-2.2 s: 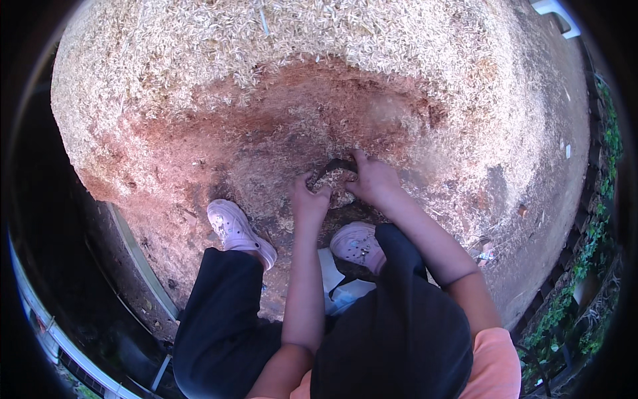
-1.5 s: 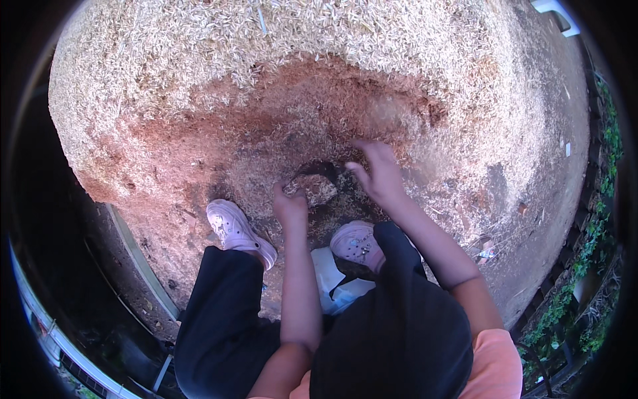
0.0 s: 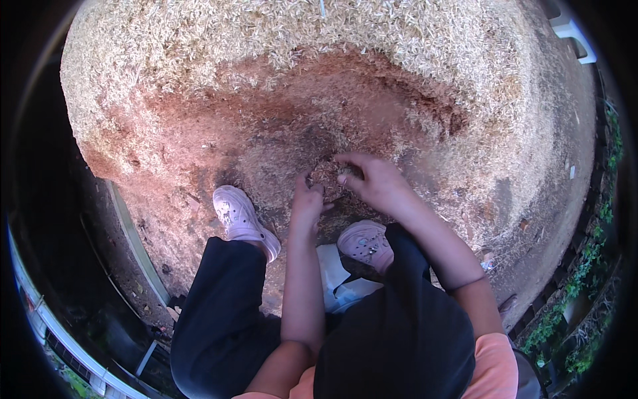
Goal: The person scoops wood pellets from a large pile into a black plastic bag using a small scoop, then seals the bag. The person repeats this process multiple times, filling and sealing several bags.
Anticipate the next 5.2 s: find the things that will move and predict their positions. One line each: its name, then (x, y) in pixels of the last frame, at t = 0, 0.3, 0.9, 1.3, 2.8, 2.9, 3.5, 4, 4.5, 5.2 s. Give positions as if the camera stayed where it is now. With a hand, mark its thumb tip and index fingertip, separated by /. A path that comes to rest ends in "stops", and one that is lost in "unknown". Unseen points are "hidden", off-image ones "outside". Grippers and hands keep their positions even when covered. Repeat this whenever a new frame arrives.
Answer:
black plastic planting bag with soil: (328, 181) (334, 176) (336, 180) (336, 176) (329, 172) (326, 171) (328, 171) (317, 167) (315, 169) (323, 180)
left hand: (319, 184)/(309, 170) (323, 174)/(307, 166) (326, 184)/(308, 176) (331, 184)/(318, 167) (324, 176)/(297, 172) (322, 176)/(297, 171) (315, 174)/(299, 170) (314, 179)/(293, 166) (313, 179)/(291, 167) (310, 187)/(295, 172)
right hand: (339, 180)/(343, 154) (336, 177)/(355, 149) (347, 185)/(350, 157) (347, 190)/(354, 158) (349, 152)/(348, 138) (332, 164)/(329, 151) (333, 170)/(350, 143) (331, 171)/(335, 149) (331, 169)/(327, 150) (341, 140)/(329, 122)

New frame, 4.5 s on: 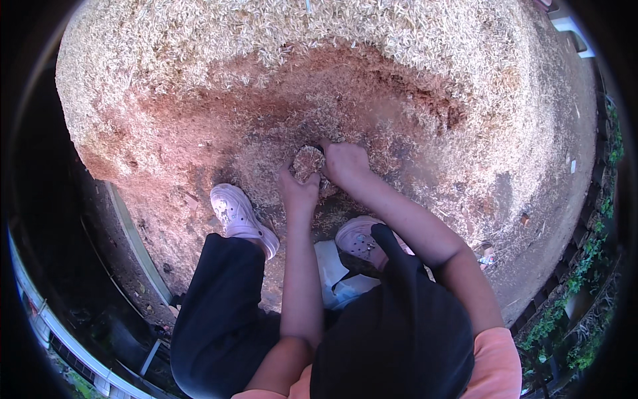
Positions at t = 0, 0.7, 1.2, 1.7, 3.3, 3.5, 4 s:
black plastic planting bag with soil: (311, 166) (320, 176) (321, 176) (320, 176) (318, 181) (315, 181) (320, 175)
left hand: (309, 175)/(287, 164) (307, 183)/(291, 169) (314, 179)/(299, 168) (312, 172)/(296, 161) (285, 165)/(304, 163) (284, 165)/(300, 164) (280, 168)/(303, 165)
right hand: (327, 165)/(323, 146) (337, 136)/(324, 118) (367, 138)/(359, 118) (372, 134)/(362, 111) (325, 167)/(320, 155) (318, 195)/(306, 161) unknown

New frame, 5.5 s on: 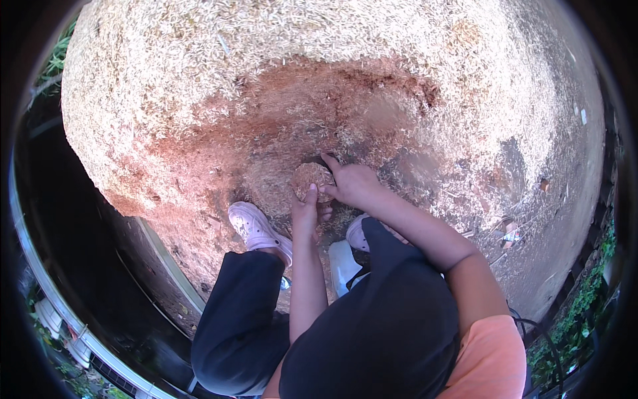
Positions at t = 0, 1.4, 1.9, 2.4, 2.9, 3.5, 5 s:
black plastic planting bag with soil: (314, 180) (304, 159) (307, 160) (320, 161) (332, 153) (343, 152) (335, 174)
left hand: (313, 185)/(305, 188) (270, 165)/(280, 167) (306, 181)/(283, 165) (322, 190)/(307, 174) (330, 181)/(319, 169) (343, 175)/(336, 170) (320, 183)/(309, 173)
right hand: (325, 188)/(329, 156) (308, 164)/(304, 138) (318, 160)/(303, 134) (315, 160)/(320, 126) (341, 173)/(332, 164) (353, 163)/(348, 161) (336, 209)/(317, 178)

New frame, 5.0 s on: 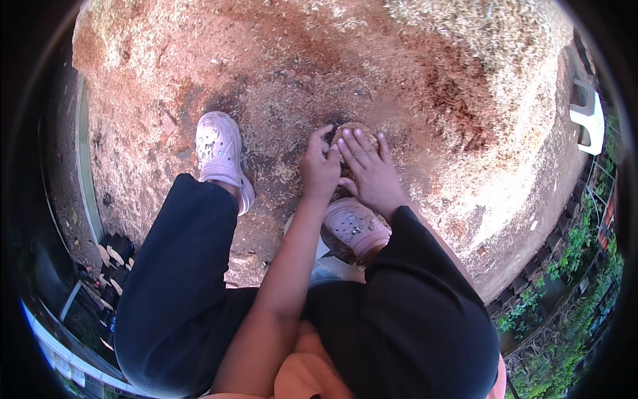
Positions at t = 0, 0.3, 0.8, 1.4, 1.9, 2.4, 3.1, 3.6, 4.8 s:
left hand: (334, 147)/(328, 130) (325, 146)/(321, 129) (329, 143)/(326, 130) (332, 143)/(327, 130) (332, 154)/(321, 136) (327, 152)/(328, 135) (321, 153)/(323, 135) (321, 154)/(315, 137) (304, 234)/(304, 211)
right hand: (339, 181)/(341, 141) (331, 183)/(335, 141) (386, 145)/(407, 119) (386, 128)/(394, 99) (399, 122)/(397, 106) (369, 145)/(362, 127) (328, 176)/(337, 130) (388, 126)/(403, 101) (414, 119)/(412, 108)

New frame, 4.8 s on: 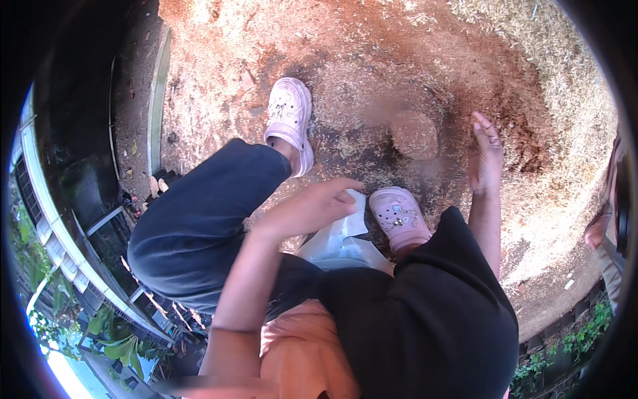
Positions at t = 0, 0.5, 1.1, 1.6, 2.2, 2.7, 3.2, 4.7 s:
black plastic planting bag with soil: (414, 136) (414, 136) (414, 136) (414, 136) (414, 136) (414, 136) (414, 136) (406, 148)
right hand: (476, 124)/(476, 114) (513, 145)/(512, 133) (527, 146)/(524, 132) (533, 150)/(530, 135) (535, 156)/(532, 141) (529, 153)/(526, 139) (522, 163)/(517, 150) (385, 168)/(396, 126)

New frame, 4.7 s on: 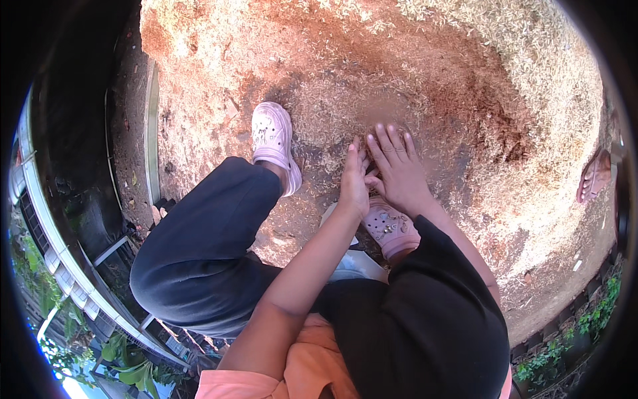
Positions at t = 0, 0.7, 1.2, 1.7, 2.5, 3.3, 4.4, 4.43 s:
black plastic planting bag with soil: (385, 156) (387, 157) (382, 154) (388, 153) (386, 157) (395, 146) (406, 156) (407, 159)
left hand: (350, 144)/(358, 138) (348, 142)/(354, 139) (341, 143)/(352, 140) (342, 141)/(352, 138) (342, 139)/(351, 137) (389, 167)/(371, 127) (404, 186)/(380, 133) (405, 189)/(382, 136)
right hand: (366, 178)/(372, 136) (372, 169)/(385, 125) (358, 162)/(366, 119) (368, 165)/(375, 122) (365, 172)/(371, 130) (423, 165)/(417, 129) (430, 170)/(420, 136) (431, 171)/(421, 140)

